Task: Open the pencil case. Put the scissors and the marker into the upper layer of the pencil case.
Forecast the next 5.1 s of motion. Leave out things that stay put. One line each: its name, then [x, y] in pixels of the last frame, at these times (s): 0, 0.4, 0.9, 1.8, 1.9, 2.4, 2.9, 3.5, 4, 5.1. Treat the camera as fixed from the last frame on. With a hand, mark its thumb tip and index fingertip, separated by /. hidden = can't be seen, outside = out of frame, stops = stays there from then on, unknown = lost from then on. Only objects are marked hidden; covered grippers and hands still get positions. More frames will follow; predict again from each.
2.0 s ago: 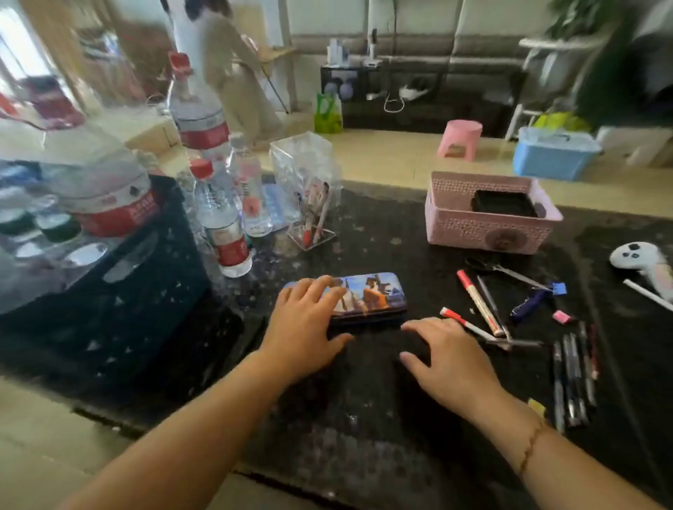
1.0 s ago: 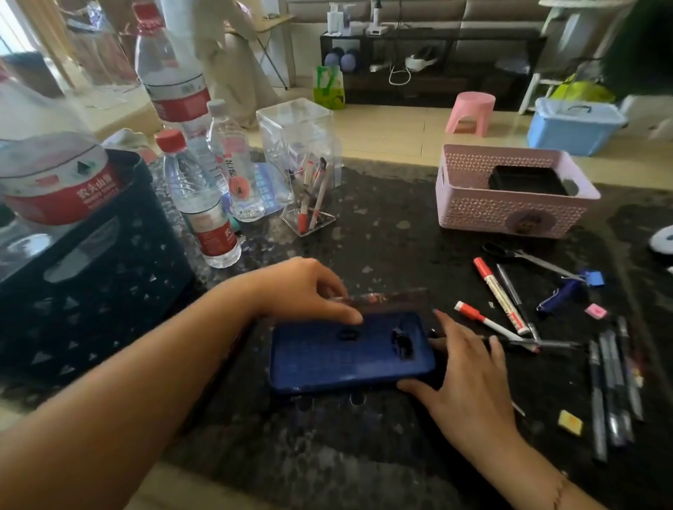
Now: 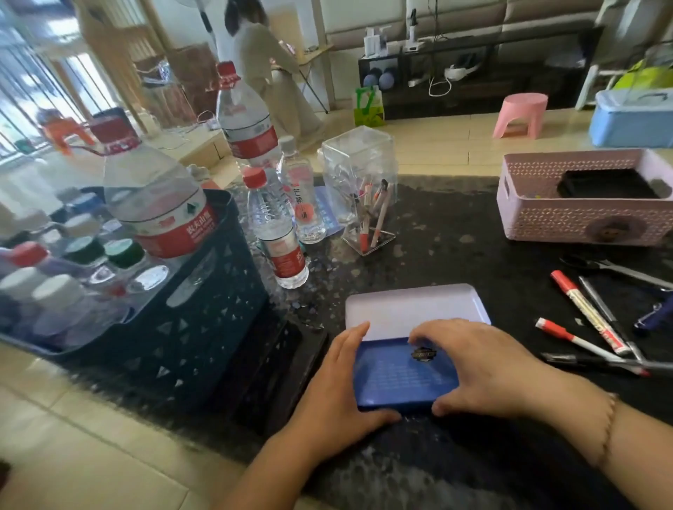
tin pencil case with hinged lid: [419, 342] [419, 342] [419, 340] [436, 317] [436, 317] [436, 317] [436, 317] [450, 331] stops
blue pencil case tray: [421, 371] [422, 370] [427, 366] [462, 411] [462, 410] [483, 429] stops
black-handled scissors: [610, 266] [610, 266] [610, 266] [610, 266] [610, 266] [610, 266] [610, 266] [606, 267] [533, 286] [434, 366]
thick red-capped marker: [589, 311] [589, 311] [589, 311] [589, 311] [589, 311] [589, 311] [589, 311] [589, 311] [589, 311] [487, 304]
left hand: [404, 416]/[370, 322] [404, 418]/[363, 313] [402, 418]/[360, 317] [461, 441]/[432, 371] [481, 472]/[435, 374] [451, 434]/[413, 356] [510, 495]/[464, 381] [407, 333]/[402, 318] [380, 329]/[393, 315] [399, 338]/[395, 314]
right hand: [425, 406]/[403, 333] [424, 403]/[403, 332] [415, 363]/[401, 313] [447, 376]/[449, 378] [452, 368]/[460, 371] [598, 334]/[602, 334] [598, 318]/[613, 323] [629, 274]/[634, 261] [566, 293]/[552, 280] [508, 311]/[499, 299]

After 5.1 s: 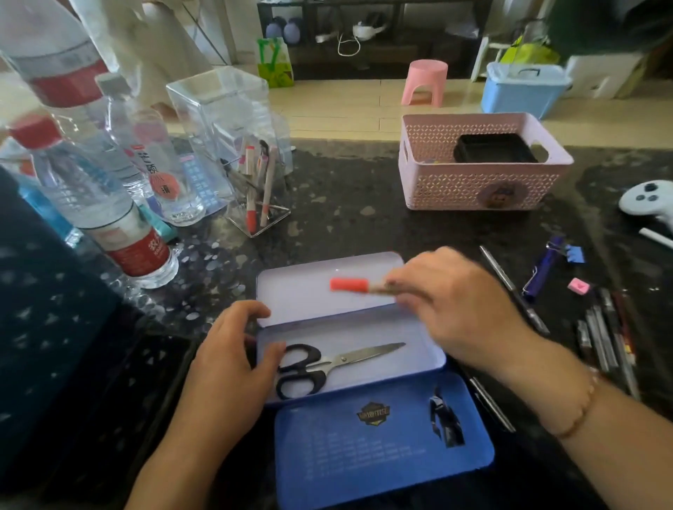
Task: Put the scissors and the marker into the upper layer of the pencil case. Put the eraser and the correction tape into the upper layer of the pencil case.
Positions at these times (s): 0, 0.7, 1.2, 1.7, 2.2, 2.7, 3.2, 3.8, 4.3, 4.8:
thick red-capped marker: [384, 287] [331, 325] stops
thin white marker with red cap: hidden [461, 309] [356, 340] [358, 333] stops
dark blue fountain pen: [543, 267] [543, 267] [543, 267] [543, 267] [537, 278] [414, 287] [350, 346] [369, 344] stops
small blue binder clip: [574, 254] [574, 254] [574, 254] [574, 254] [574, 254] [574, 254] [574, 254] [574, 254] [581, 256] [447, 291]
left hand: [284, 342]/[276, 314] [298, 357]/[304, 342] [301, 363]/[309, 347] [322, 367]/[320, 349] [348, 374]/[339, 358] [329, 372]/[322, 355] [320, 376]/[311, 355] [335, 364]/[330, 345] [331, 371]/[333, 342] [334, 347]/[343, 325]
right hand: [403, 295]/[394, 281] [457, 305]/[467, 300] [362, 342]/[366, 338] [406, 309]/[415, 305] [557, 284]/[532, 266] [425, 294]/[410, 279] [362, 352]/[365, 335] [570, 285]/[576, 277] [589, 250]/[597, 249] [444, 299]/[434, 290]

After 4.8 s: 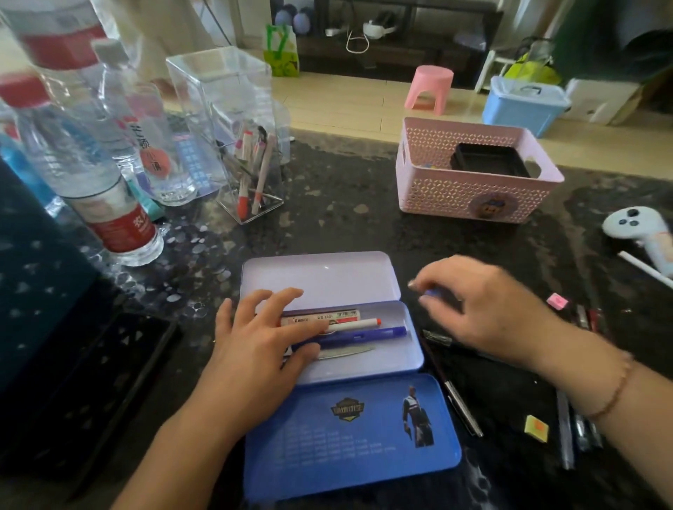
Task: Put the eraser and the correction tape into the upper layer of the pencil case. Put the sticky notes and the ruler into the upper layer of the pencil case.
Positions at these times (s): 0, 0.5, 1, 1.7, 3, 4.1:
small blue binder clip: [431, 294] [412, 308] [397, 319] [405, 321] stops
left hand: [315, 340]/[326, 319] [314, 344]/[329, 322] [320, 349]/[326, 325] [307, 342]/[311, 313] [297, 346]/[299, 330] [311, 348]/[315, 326]
right hand: [427, 302]/[419, 292] [385, 316]/[390, 321] [392, 320]/[393, 310] [544, 304]/[541, 297] [516, 323]/[511, 315] [383, 359]/[377, 354]

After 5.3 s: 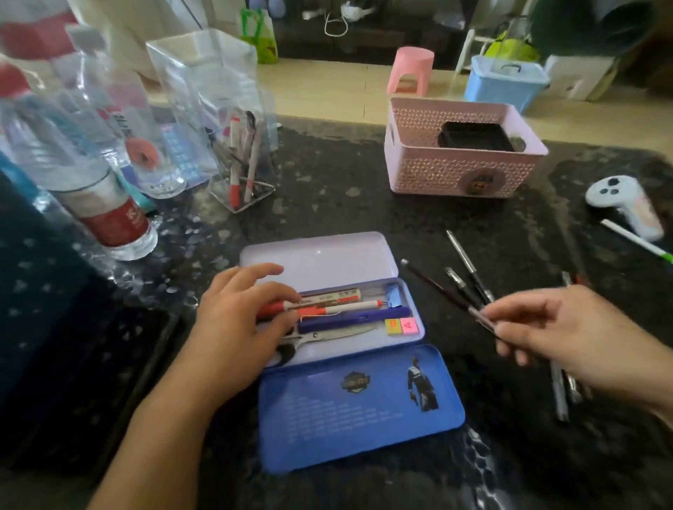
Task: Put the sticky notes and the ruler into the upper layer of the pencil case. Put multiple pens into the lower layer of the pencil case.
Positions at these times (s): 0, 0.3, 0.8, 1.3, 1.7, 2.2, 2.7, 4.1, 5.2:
tin pencil case with hinged lid: [326, 297] [326, 295] [324, 296] [354, 293] [363, 295] [363, 296] [357, 286] [390, 309] [390, 309]
blue pencil case tray: [360, 405] [360, 405] [360, 405] [378, 409] [386, 433] [393, 419] [365, 320] [398, 345] [398, 345]
dark pen with silver cap: [457, 301] [350, 341] [348, 353] [389, 351] [389, 351] [389, 351] hidden hidden hidden
clear black gel pen: [465, 289] [465, 289] [465, 289] [465, 289] [465, 289] [465, 289] [465, 289] [500, 283] [382, 314]
left hand: [298, 311]/[300, 301] [307, 336]/[310, 332] [325, 388]/[324, 322] [350, 380]/[355, 304] [374, 363]/[356, 297] [327, 317]/[328, 277] [355, 384]/[329, 266] [397, 334]/[382, 276] [347, 319]/[351, 314]
right hand: [477, 344]/[476, 328] [400, 341]/[393, 335] [393, 344]/[382, 341] [426, 385]/[419, 358] [399, 456]/[395, 462] [433, 461]/[418, 364] [384, 356]/[369, 265] [509, 227]/[493, 219] [418, 320]/[425, 312]

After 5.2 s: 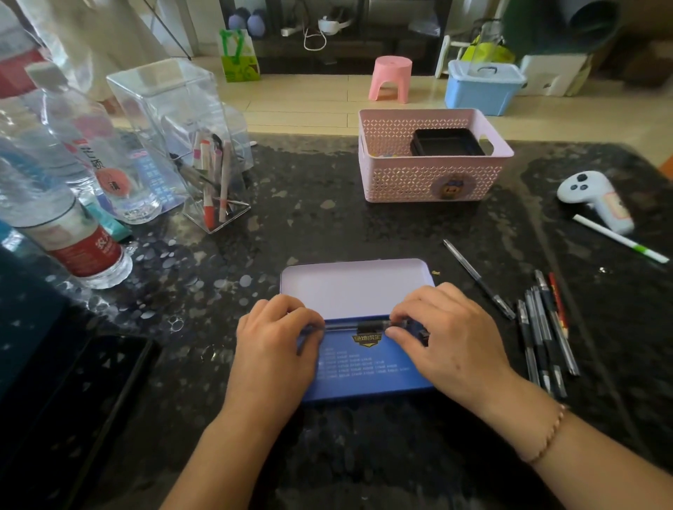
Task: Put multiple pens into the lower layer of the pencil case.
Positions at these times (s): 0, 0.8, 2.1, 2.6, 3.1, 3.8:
clear black gel pen: [478, 279] [478, 279] [364, 278] [328, 348] [349, 336] [346, 335]
clear black gel pen: [527, 343] [527, 343] [527, 343] [527, 343] [527, 343] [567, 358]
left hand: [319, 334]/[322, 328] [321, 336]/[324, 330] [338, 313]/[335, 296] [332, 357]/[332, 343] [324, 350]/[322, 338] [381, 338]/[372, 325]
right hand: [389, 330]/[396, 322] [392, 332]/[390, 330] [338, 303]/[331, 282] [339, 354]/[337, 345] [387, 336]/[390, 333] [527, 319]/[550, 324]

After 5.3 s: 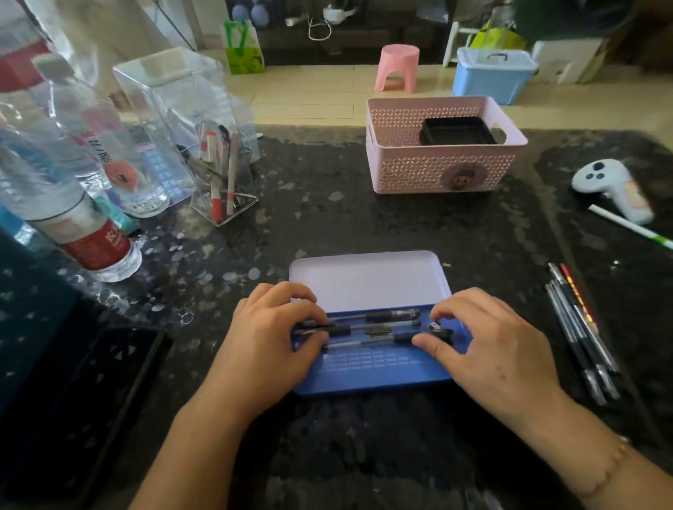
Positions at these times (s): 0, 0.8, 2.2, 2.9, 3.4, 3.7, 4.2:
clear black gel pen: [585, 339] [585, 339] [566, 303] [376, 311] [362, 298] [358, 351] [389, 346]
left hand: [326, 336]/[328, 325] [336, 339]/[340, 332] [352, 324]/[344, 326] [373, 315]/[376, 298] [375, 345]/[374, 326] [347, 354]/[342, 342] [346, 360]/[342, 350]
right hand: [417, 340]/[435, 327] [417, 334]/[423, 330] [557, 297]/[567, 306] [378, 318]/[382, 314] [381, 312]/[359, 299] [367, 346]/[375, 343] [424, 301]/[440, 305]

